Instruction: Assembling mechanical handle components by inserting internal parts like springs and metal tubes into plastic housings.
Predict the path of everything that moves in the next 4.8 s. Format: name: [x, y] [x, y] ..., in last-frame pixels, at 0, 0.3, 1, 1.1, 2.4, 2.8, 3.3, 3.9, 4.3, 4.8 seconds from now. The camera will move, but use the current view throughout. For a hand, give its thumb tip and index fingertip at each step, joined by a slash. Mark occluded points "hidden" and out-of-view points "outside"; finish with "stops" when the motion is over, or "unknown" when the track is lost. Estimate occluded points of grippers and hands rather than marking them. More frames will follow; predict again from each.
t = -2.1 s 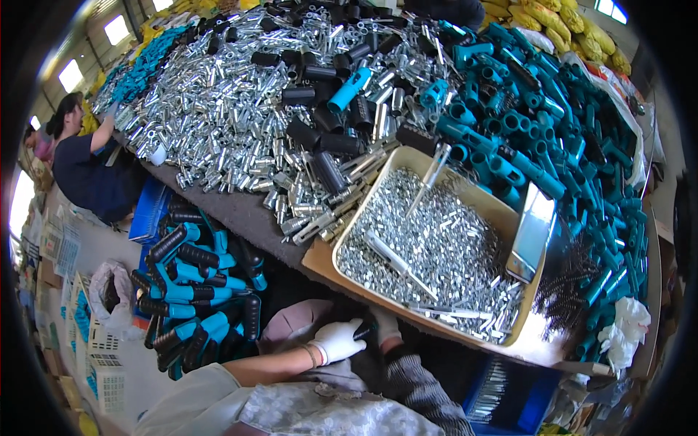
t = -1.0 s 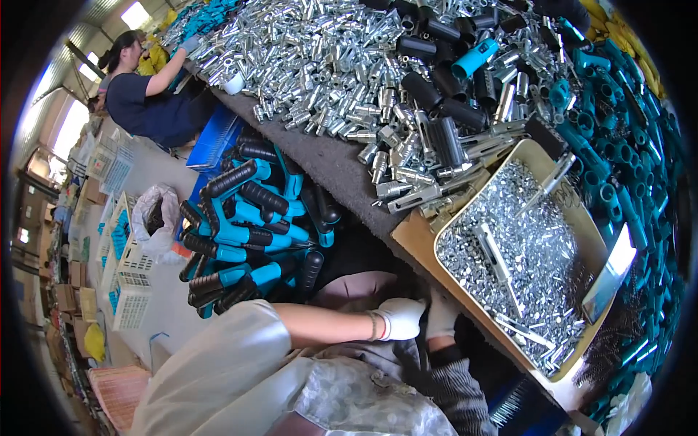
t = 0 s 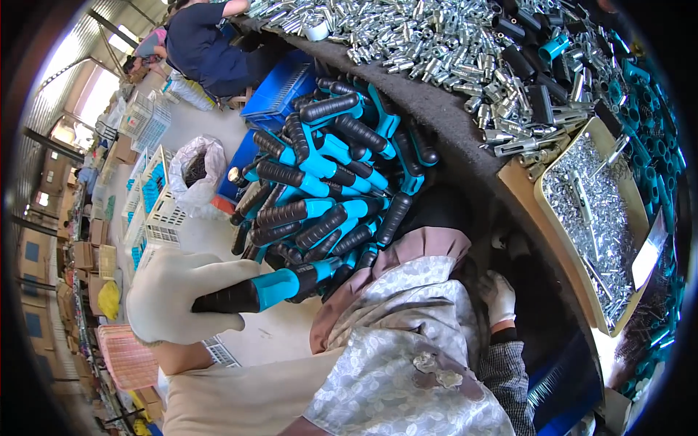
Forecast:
assembled teal handle with black grip: [257, 292] [343, 299] [325, 264] [327, 257] hidden hidden hidden hidden hidden hidden
slotted metal tube: [517, 146] [517, 146] [517, 146] [517, 146] [511, 155] [481, 156] [534, 299] [534, 290] [512, 260] [525, 273]
black plastic sleeve: [607, 118] [607, 118] [607, 118] [607, 118] hidden [600, 127] [594, 168] stops
short metal bushing: hidden hidden hidden hidden hidden [588, 84] [534, 301] [529, 288] [509, 258] [512, 240]
left hand: [236, 325]/[258, 270] [316, 316]/[331, 288] [327, 278]/[323, 252] [329, 268]/[324, 243] [503, 160]/[506, 142] [480, 169]/[486, 139] [517, 319]/[556, 287] [507, 309]/[556, 256] [493, 278]/[544, 215] [506, 257]/[533, 212]
right hand: [498, 275]/[489, 272] [496, 275]/[488, 271] [489, 279]/[483, 274] [487, 278]/[481, 274] [591, 88]/[592, 85] [592, 92]/[600, 91] [510, 309]/[535, 283] [615, 198]/[624, 200] [660, 221]/[661, 212] [649, 249]/[654, 238]

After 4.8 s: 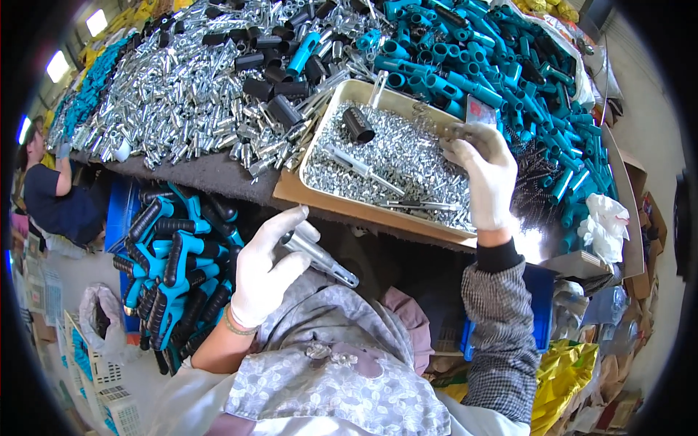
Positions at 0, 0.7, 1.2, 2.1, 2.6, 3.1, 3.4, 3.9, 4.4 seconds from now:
slotted metal tube: [322, 259] [336, 286] [303, 301] [323, 280] [321, 301] [311, 302] [312, 305] [313, 306] [306, 307]
coil spring: [452, 136] [360, 231] [340, 239] [367, 289] [366, 305] [362, 303] [369, 306] stops
left hand: [302, 257]/[300, 208] [369, 264]/[372, 250] [334, 262]/[342, 270] [321, 248]/[329, 234] [349, 320]/[359, 297] [342, 314]/[346, 298] [348, 316]/[356, 300] [344, 321]/[352, 306] [346, 320]/[351, 304]
right hand: [466, 142]/[467, 128] [417, 244]/[412, 227] [436, 200]/[445, 188] [381, 289]/[369, 277] [363, 310]/[358, 290] [487, 313]/[487, 313] [479, 339]/[477, 339] [480, 304]/[481, 302] [477, 220]/[482, 212]

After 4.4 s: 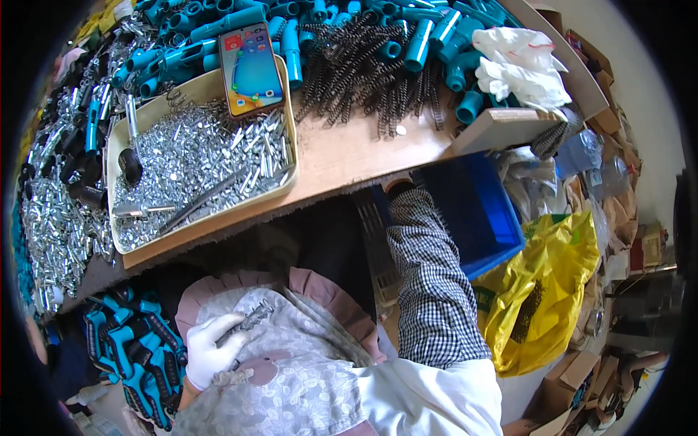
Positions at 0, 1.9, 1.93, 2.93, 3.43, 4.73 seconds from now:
slotted metal tube: [244, 324] [183, 324] [182, 325] [209, 347] [201, 332] [193, 330]
coil spring: [261, 312] [192, 297] [191, 299] [222, 335] [210, 313] [204, 312]
thin metal rod: hidden [239, 287] [245, 276] [232, 324] [217, 297] hidden
left hand: [245, 336]/[240, 319] [193, 335]/[181, 313] [193, 338]/[180, 315] [220, 360]/[206, 340] [208, 345]/[195, 325] [202, 340]/[189, 327]
right hand: [365, 136]/[366, 124] [253, 293]/[252, 285] [264, 279]/[261, 273] [230, 339]/[222, 321] [246, 312]/[229, 294] [422, 45]/[443, 45]

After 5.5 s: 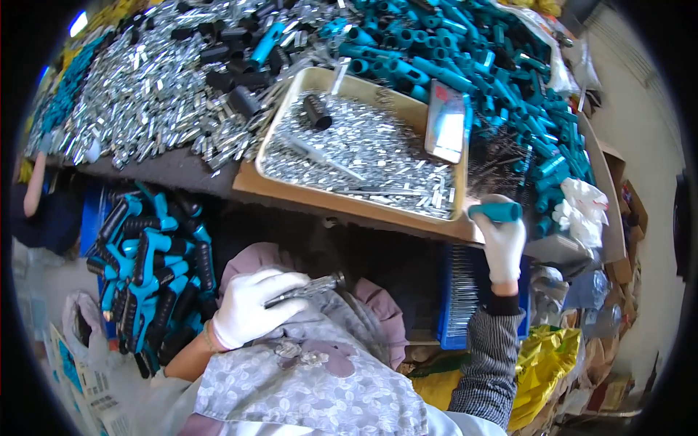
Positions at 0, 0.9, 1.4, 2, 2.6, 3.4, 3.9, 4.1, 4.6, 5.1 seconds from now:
slotted metal tube: [303, 290] [292, 322] hidden hidden [301, 287] [309, 282] [316, 277] [317, 281] [314, 285] [294, 299]
teal plastic housing: [495, 213] [326, 314] [338, 299] [325, 284] [347, 279] [420, 194] stops
left hand: [301, 305]/[300, 283] [311, 338]/[314, 301] [323, 319]/[326, 284] [314, 307]/[314, 270] [306, 304]/[309, 268] [298, 294]/[306, 264] [290, 293]/[307, 266] [288, 299]/[305, 270] [294, 304]/[306, 281] [288, 295]/[308, 288]
right hand: [483, 214]/[489, 204] [335, 321]/[331, 304] [349, 260]/[346, 245] [416, 172]/[419, 171] [372, 265]/[363, 263] [374, 265]/[338, 245] [355, 269]/[328, 250] [353, 274]/[327, 253] [355, 277]/[335, 262] [349, 274]/[339, 269]

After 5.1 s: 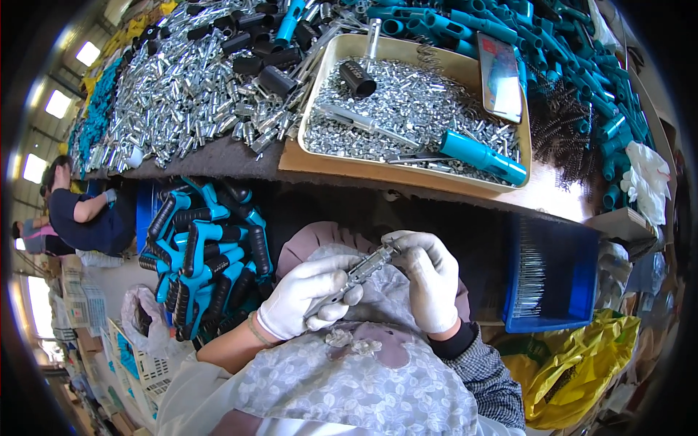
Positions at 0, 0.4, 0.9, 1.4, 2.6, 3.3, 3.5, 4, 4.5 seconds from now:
slotted metal tube: [349, 281] [345, 290] [347, 285] [350, 281] [352, 278] [342, 309] [342, 308] hidden hidden
coil spring: [384, 255] [384, 257] [382, 250] [377, 261] [383, 271] hidden hidden hidden hidden
teal plastic housing: [483, 158] [483, 158] [483, 158] [483, 158] [437, 261] [396, 299] [396, 299] [390, 267] [380, 265]
left hand: [342, 277]/[365, 268] [340, 274]/[366, 269] [340, 271]/[371, 265] [348, 270]/[363, 265] [360, 293]/[361, 262] [367, 326]/[373, 291] [372, 325]/[379, 281] [384, 295]/[385, 252] [374, 291]/[376, 251]
right hand: [409, 252]/[397, 246] [404, 264]/[385, 250] [404, 262]/[382, 244] [386, 249]/[384, 243] [442, 280]/[438, 250] [398, 306]/[389, 268] [396, 308]/[386, 264] [459, 154]/[461, 154] [444, 187]/[446, 182]

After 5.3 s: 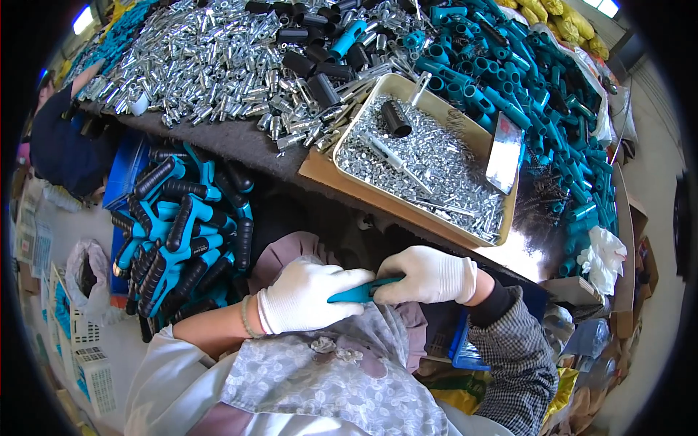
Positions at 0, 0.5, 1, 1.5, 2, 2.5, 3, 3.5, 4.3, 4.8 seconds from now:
slotted metal tube: hidden hidden hidden hidden hidden hidden [315, 290] [308, 294] [295, 301] [299, 302]
teal plastic housing: [366, 291] [360, 265] [352, 268] [345, 268] [350, 267] [357, 257] [353, 236] [354, 236] [328, 235] [326, 235]
left hand: [358, 310]/[366, 279] [340, 288]/[350, 255] [338, 288]/[345, 252] [338, 278]/[358, 226] [348, 284]/[352, 228] [343, 278]/[349, 249] [337, 258]/[345, 233] [337, 267]/[342, 236] [305, 247]/[340, 232] [302, 242]/[334, 230]
right hand: [377, 294]/[382, 282] [413, 176]/[418, 175] [426, 156]/[427, 153] [356, 279]/[362, 256] [382, 246]/[383, 233] [436, 155]/[434, 150] [362, 251]/[376, 241] [355, 256]/[371, 251] [330, 239]/[331, 216] [398, 130]/[413, 113]

